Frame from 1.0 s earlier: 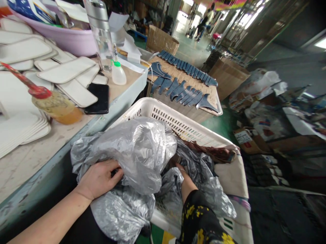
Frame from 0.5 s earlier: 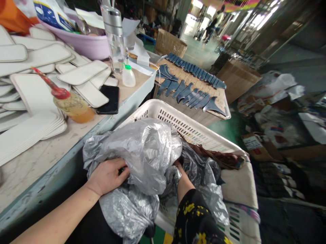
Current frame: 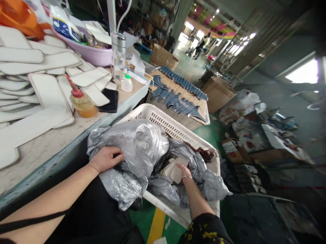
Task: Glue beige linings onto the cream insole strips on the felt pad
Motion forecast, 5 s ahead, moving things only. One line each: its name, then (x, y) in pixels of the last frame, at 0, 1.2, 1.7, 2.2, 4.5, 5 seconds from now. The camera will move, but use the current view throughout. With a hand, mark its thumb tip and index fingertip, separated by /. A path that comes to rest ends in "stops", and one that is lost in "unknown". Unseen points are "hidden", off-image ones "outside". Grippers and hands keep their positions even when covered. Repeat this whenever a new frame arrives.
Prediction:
grey plastic bag: (140, 155) (130, 148) stops
stack of beige linings: (174, 169) (177, 196) (171, 208) hidden outside outside
left hand: (125, 155)/(122, 158) (174, 172)/(181, 189) unknown
right hand: (177, 164)/(177, 165) (172, 197)/(172, 188) (170, 211)/(166, 195) unknown

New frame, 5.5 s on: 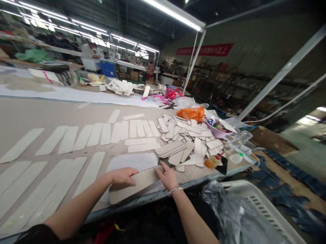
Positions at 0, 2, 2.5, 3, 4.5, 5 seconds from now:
cream insole strip: hidden outside outside outside (135, 191) (141, 213)

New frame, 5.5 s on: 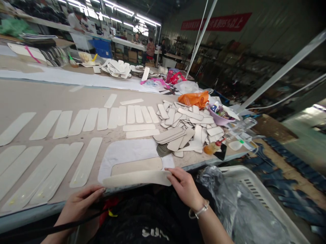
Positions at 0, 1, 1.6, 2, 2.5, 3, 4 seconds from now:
cream insole strip: (138, 178) (136, 177) (138, 167) stops
left hand: (104, 192)/(104, 191) (110, 177)/(108, 178) (117, 167)/(114, 169) (117, 167)/(114, 170) (115, 172)/(112, 168) (114, 181)/(119, 179) (116, 183)/(117, 183)
right hand: (170, 176)/(165, 171) (164, 172)/(164, 165) (160, 162)/(163, 159) stops

